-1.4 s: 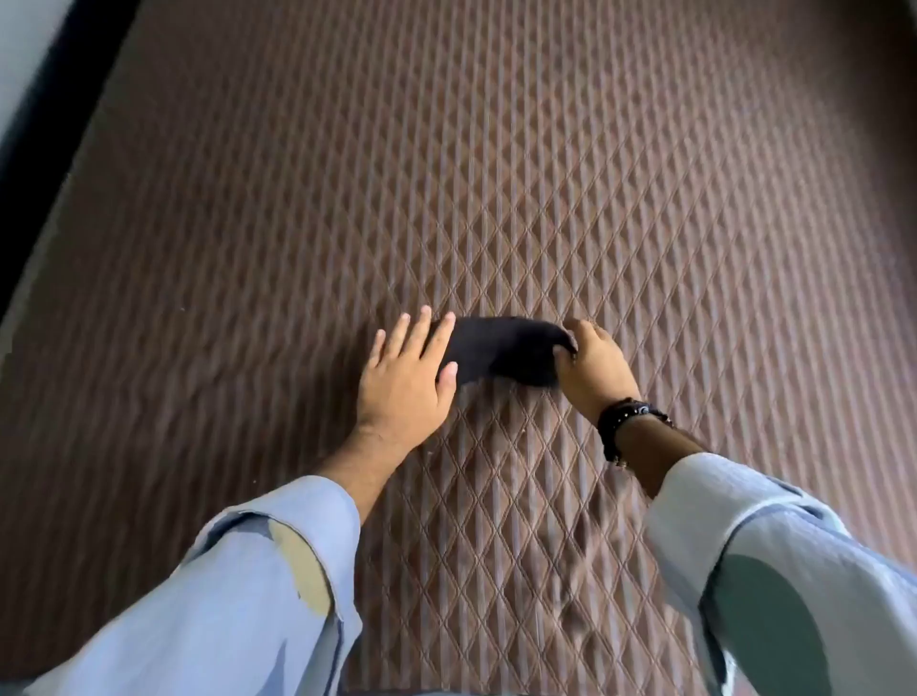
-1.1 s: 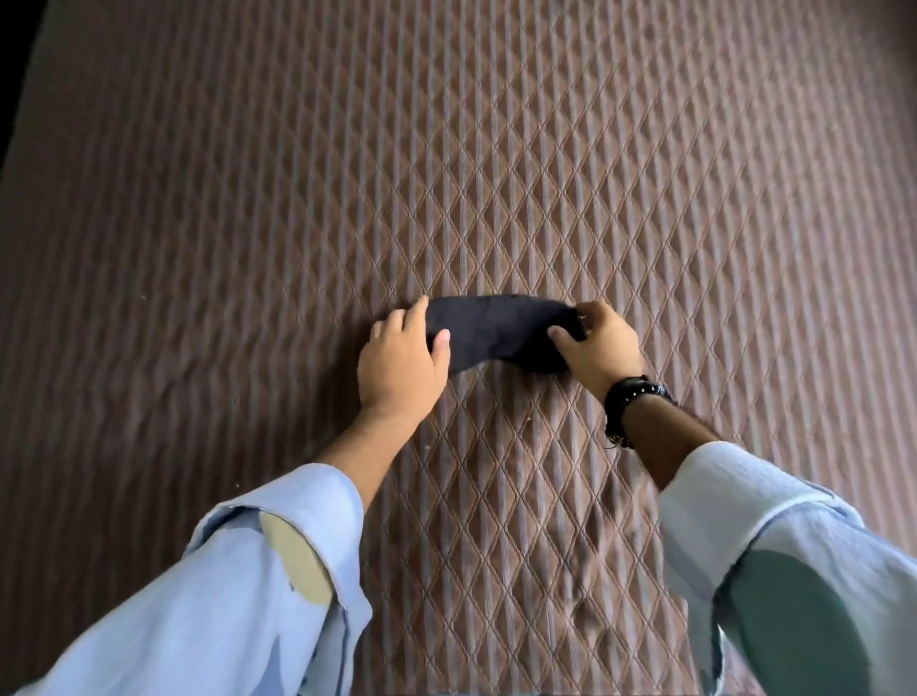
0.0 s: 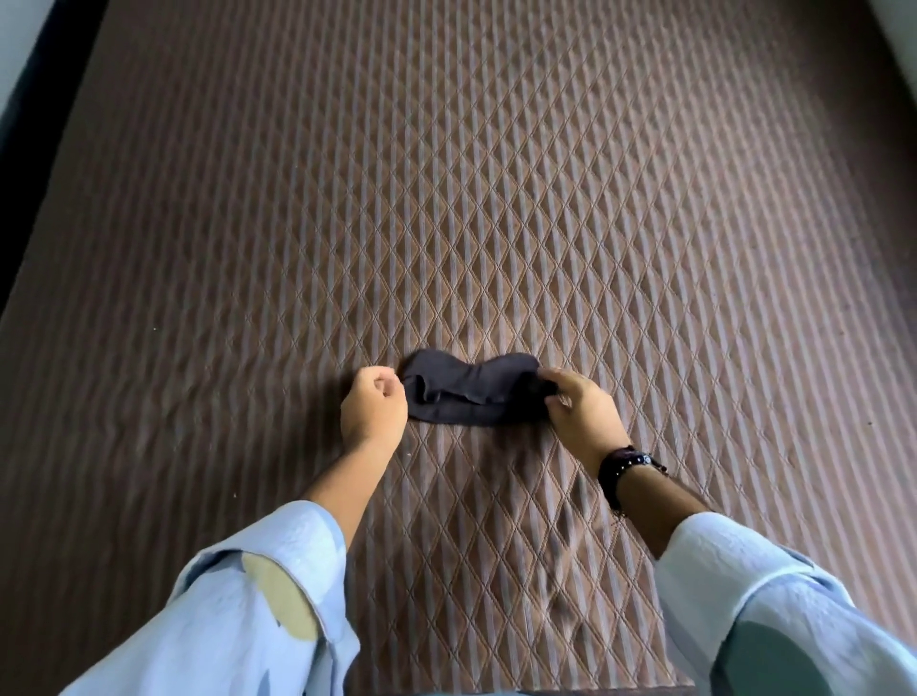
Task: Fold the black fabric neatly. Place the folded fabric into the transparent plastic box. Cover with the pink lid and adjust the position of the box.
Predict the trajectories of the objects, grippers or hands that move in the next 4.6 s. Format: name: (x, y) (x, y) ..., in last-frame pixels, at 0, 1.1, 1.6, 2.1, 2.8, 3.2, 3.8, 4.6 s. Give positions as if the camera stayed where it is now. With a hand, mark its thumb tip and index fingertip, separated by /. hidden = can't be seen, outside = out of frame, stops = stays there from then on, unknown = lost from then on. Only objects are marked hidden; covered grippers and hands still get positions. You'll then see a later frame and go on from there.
black fabric: (474, 390) (507, 387) (613, 380) hidden hidden hidden hidden hidden
left hand: (385, 382)/(390, 376) (511, 398)/(516, 386) (582, 388)/(575, 379) unknown
right hand: (556, 402)/(540, 374) (524, 372)/(525, 388) (641, 418)/(627, 410) unknown

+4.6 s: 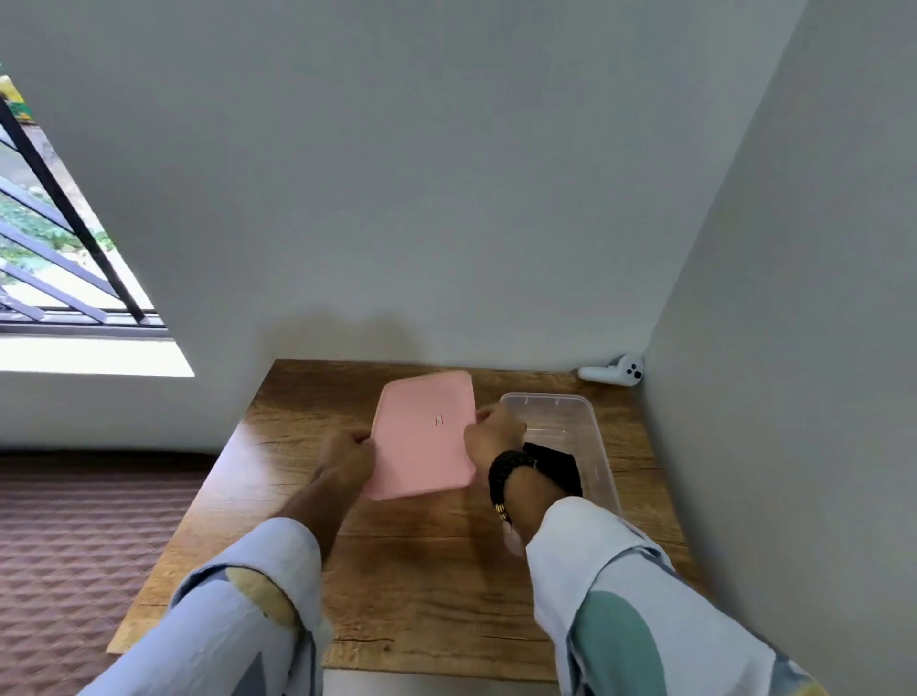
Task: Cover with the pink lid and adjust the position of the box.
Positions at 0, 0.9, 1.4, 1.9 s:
pink lid: (421, 435) (546, 459) (549, 461) (554, 461)
transparent plastic box: (559, 466) (553, 489) (554, 491) hidden
left hand: (365, 441)/(376, 439) (505, 460)/(504, 451) (512, 454)/(512, 451) (484, 418)/(469, 393)
right hand: (481, 431)/(475, 415) (620, 459)/(609, 451) (611, 439)/(602, 445) (605, 415)/(621, 385)

